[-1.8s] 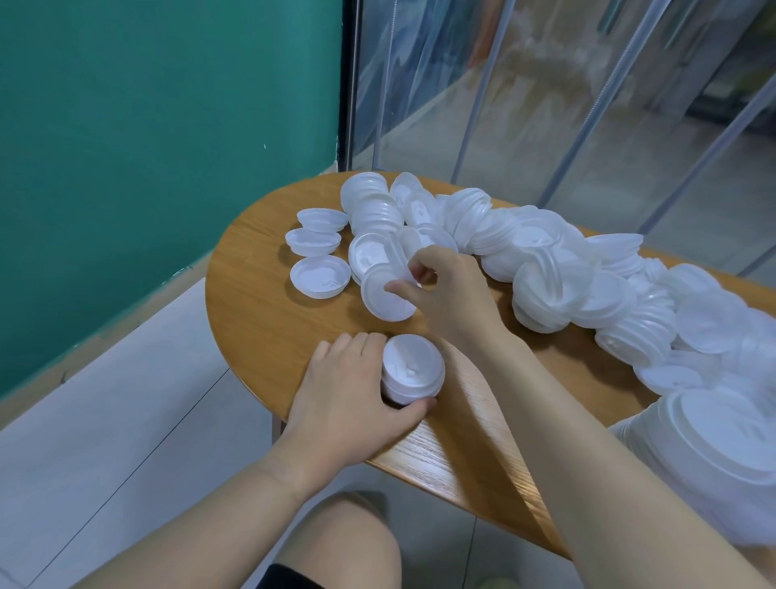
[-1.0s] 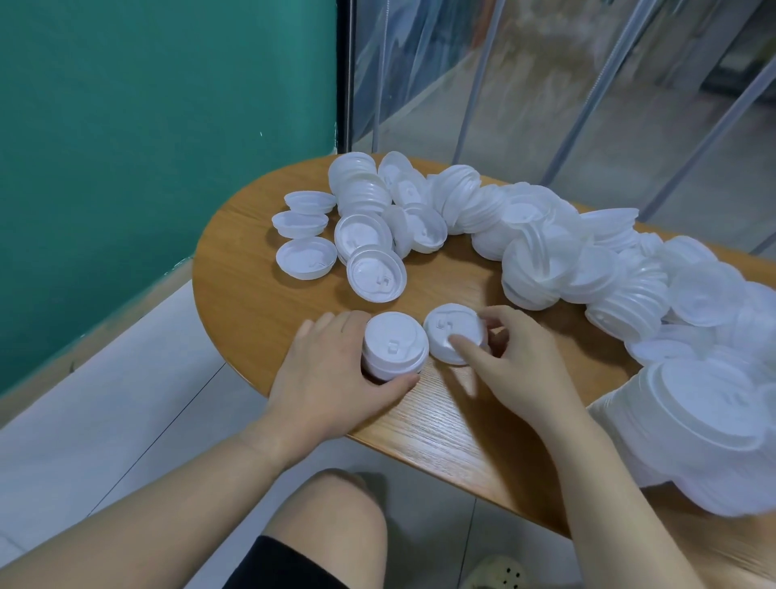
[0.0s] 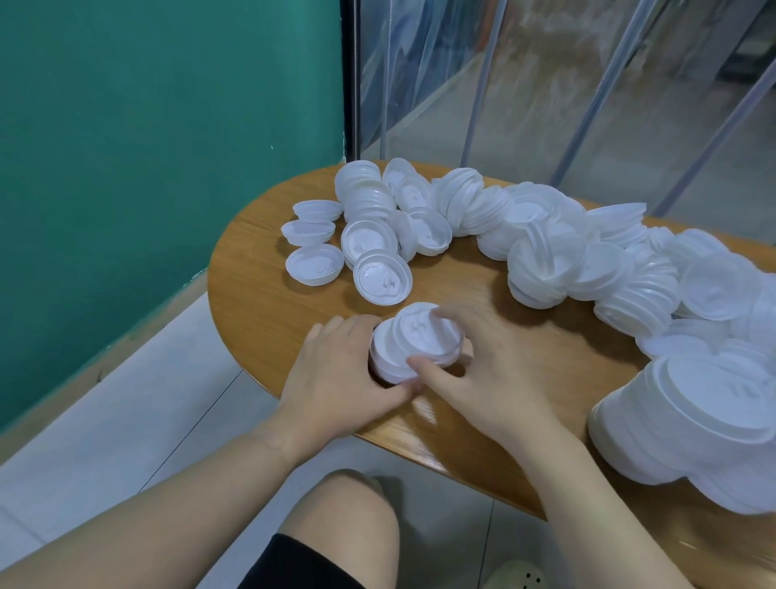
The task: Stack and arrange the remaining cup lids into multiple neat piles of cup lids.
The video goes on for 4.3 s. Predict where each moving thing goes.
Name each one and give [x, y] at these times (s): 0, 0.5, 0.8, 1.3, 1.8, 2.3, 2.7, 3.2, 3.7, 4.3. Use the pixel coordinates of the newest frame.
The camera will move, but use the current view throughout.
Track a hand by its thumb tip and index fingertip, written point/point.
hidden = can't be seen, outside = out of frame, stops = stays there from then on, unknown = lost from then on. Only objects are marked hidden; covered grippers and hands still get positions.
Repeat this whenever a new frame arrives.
white plastic cup lid: [428, 333] [404, 344] [405, 344] [405, 344] [402, 340] [402, 340] [402, 340] hidden hidden hidden
white plastic cup lid: [382, 278] [382, 278] [382, 278] [382, 278] [382, 278] [399, 287] [421, 308] [403, 337] stops
right hand: [415, 362]/[431, 322] [390, 375]/[406, 326] [393, 373]/[407, 324] [392, 365]/[407, 322] [422, 292]/[431, 287] [420, 276]/[418, 281] [440, 310]/[441, 292] [405, 347]/[408, 334] [389, 360]/[411, 314] [388, 364]/[405, 313]

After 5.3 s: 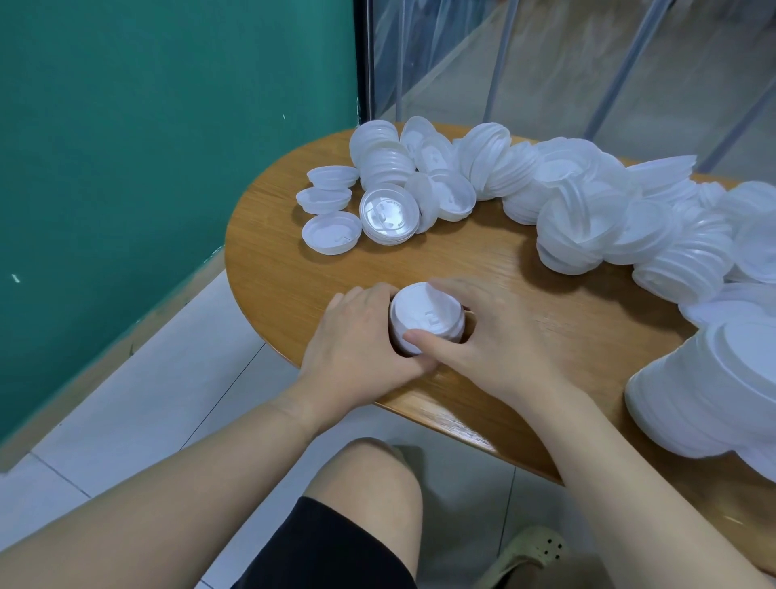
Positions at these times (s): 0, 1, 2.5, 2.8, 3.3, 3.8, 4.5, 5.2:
white plastic cup lid: [389, 214] [389, 214] [444, 297] [431, 309] [429, 315] [430, 315] [427, 314] [370, 294]
short stack of white cup lids: [423, 329] [423, 329] [423, 329] [423, 329] [423, 329] [423, 329] [423, 329] [372, 313]
left hand: [438, 348]/[406, 310] [456, 353]/[408, 298] [458, 366]/[415, 307] [450, 358]/[412, 313] [449, 358]/[414, 312] [445, 364]/[414, 308] [437, 351]/[421, 301] [383, 347]/[371, 272]
right hand: [411, 337]/[428, 283] [465, 236]/[460, 238] [470, 316]/[456, 292] [450, 336]/[441, 306] [437, 336]/[438, 316] [420, 341]/[442, 286] [411, 342]/[432, 292] [405, 232]/[418, 244]

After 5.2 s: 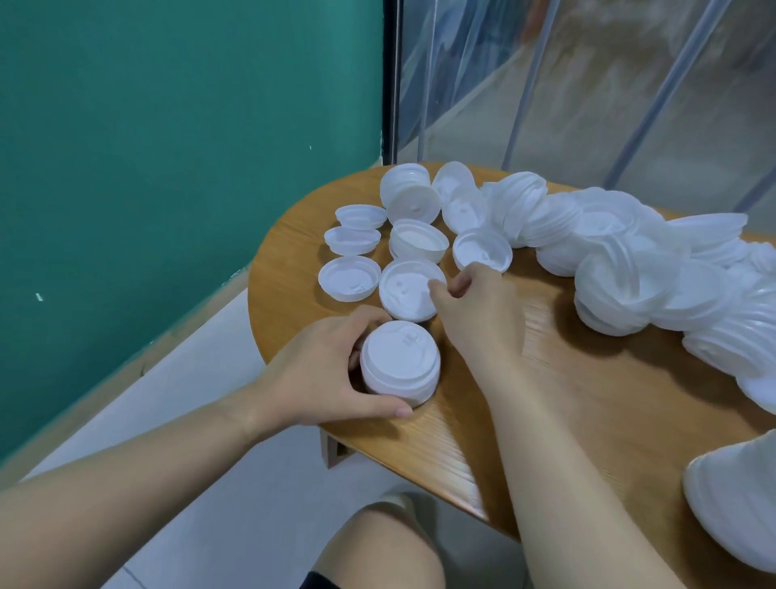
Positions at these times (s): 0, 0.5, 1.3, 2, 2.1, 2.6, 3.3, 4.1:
white plastic cup lid: [400, 352] [400, 352] [515, 410] [511, 409] [511, 409] [511, 409] hidden hidden
white plastic cup lid: [411, 289] [431, 285] [591, 351] [534, 307] [534, 309] [559, 341] [618, 369] [584, 361]
white plastic cup lid: hidden [428, 287] [581, 348] [513, 307] [514, 309] [476, 314] [552, 363] [523, 397]
short stack of white cup lids: [400, 369] [401, 366] [509, 427] stops
left hand: [413, 413]/[401, 325] [418, 397]/[405, 330] [541, 405]/[514, 356] [500, 268]/[532, 282] [506, 270]/[533, 284] [510, 327]/[468, 274] [595, 407]/[552, 322] [564, 448]/[536, 362]
right hand: [437, 281]/[450, 295] [466, 282]/[470, 302] [629, 356]/[626, 376] [557, 316]/[551, 335] [555, 317]/[549, 337] [601, 345]/[598, 365] [590, 365]/[573, 387] [568, 385]/[583, 438]

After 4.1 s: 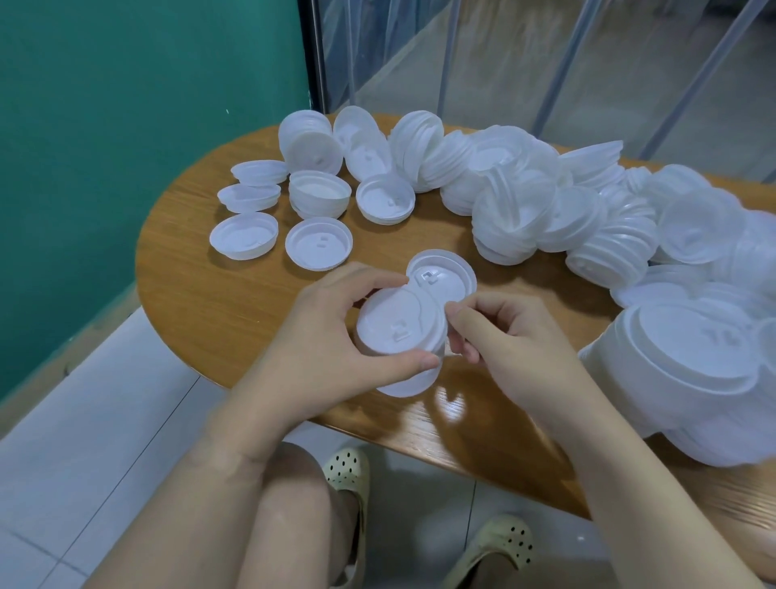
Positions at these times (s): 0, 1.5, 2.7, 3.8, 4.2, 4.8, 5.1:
white plastic cup lid: [441, 277] [443, 254] [399, 307] [395, 333] [412, 311] stops
white plastic cup lid: [319, 243] [319, 243] [319, 243] [319, 243] [319, 243] [330, 243] [345, 259]
left hand: [435, 362]/[414, 289] [348, 258]/[368, 258] [413, 351]/[388, 273] [416, 378]/[398, 298] [363, 270]/[342, 237] [366, 257]/[311, 235] [374, 271]/[331, 206]
right hand: [447, 308]/[456, 352] [450, 272]/[449, 273] [456, 390]/[432, 310] [381, 395]/[404, 314] [392, 377]/[412, 308] [396, 374]/[420, 303] [395, 372]/[417, 301]

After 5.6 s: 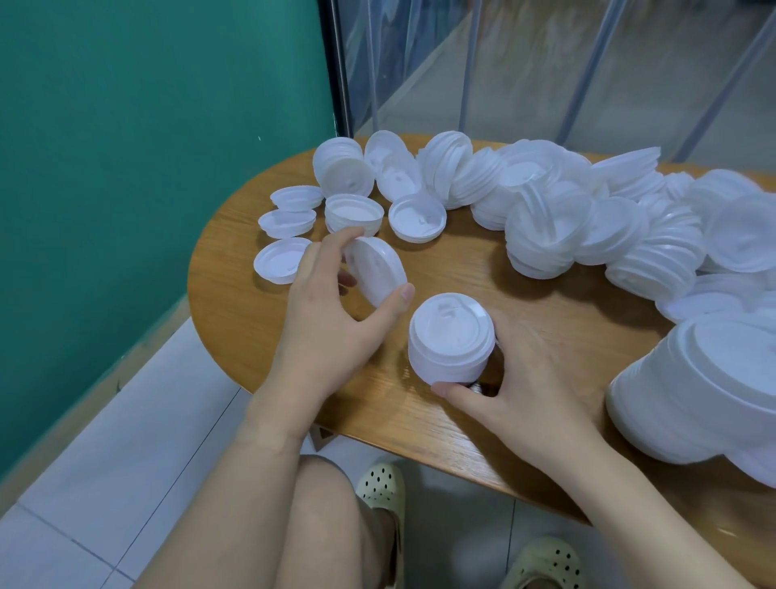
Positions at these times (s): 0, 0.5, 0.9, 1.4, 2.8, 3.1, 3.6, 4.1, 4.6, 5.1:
white plastic cup lid: [376, 271] [452, 303] [452, 325] [454, 326] [442, 315] [442, 315] hidden hidden hidden hidden
white plastic cup lid: [280, 260] [280, 260] [280, 260] [280, 260] [310, 278] [344, 277] [452, 302] [450, 308] stops
left hand: [410, 288]/[364, 228] [479, 343]/[430, 270] [470, 369]/[450, 296] [475, 366]/[453, 297] [331, 299]/[304, 266] [384, 318]/[342, 259] [479, 339]/[419, 276] [470, 346]/[428, 284] [468, 343]/[437, 288] [382, 223]/[362, 206]
right hand: [436, 390]/[456, 321] [434, 384]/[453, 323] [443, 378]/[452, 318] [443, 378]/[454, 304] [422, 379]/[446, 307] [413, 388]/[450, 308] [417, 361]/[439, 306] [421, 364]/[443, 305] [426, 362]/[445, 298] [417, 372]/[455, 291]

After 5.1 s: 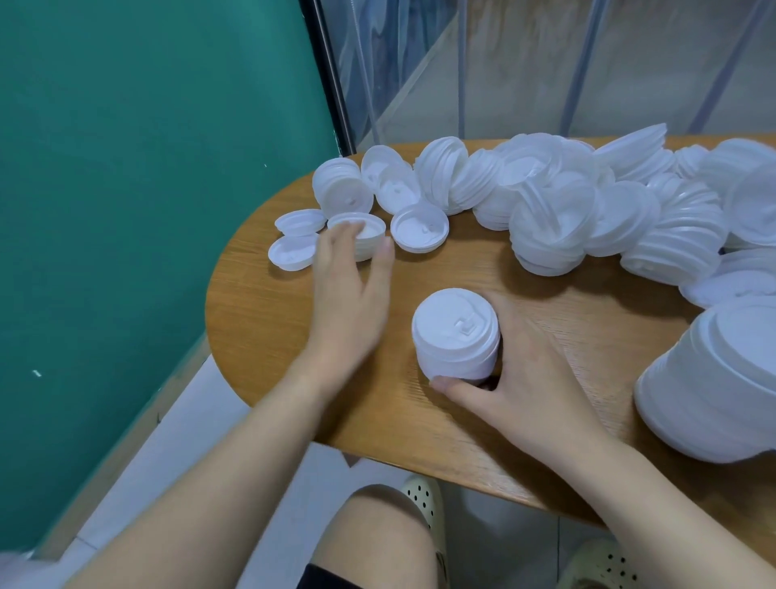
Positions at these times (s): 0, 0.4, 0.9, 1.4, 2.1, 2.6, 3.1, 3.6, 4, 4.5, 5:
white plastic cup lid: [359, 228] [364, 227] [352, 225] [381, 287] [431, 280] [455, 314] stops
left hand: [381, 241]/[361, 225] [398, 237]/[351, 215] [378, 234]/[342, 204] [401, 318]/[373, 250] [447, 299]/[405, 233] [476, 357]/[431, 289] [475, 368]/[432, 299] [485, 381]/[432, 286] [369, 246]/[319, 232] [387, 236]/[336, 242] [396, 244]/[349, 240]
right hand: [431, 388]/[463, 299] [433, 389]/[460, 302] [433, 391]/[455, 311] [434, 388]/[456, 311] [434, 385]/[455, 317] [438, 376]/[454, 309] [439, 380]/[457, 304] [446, 380]/[457, 307] [437, 387]/[462, 311] stops

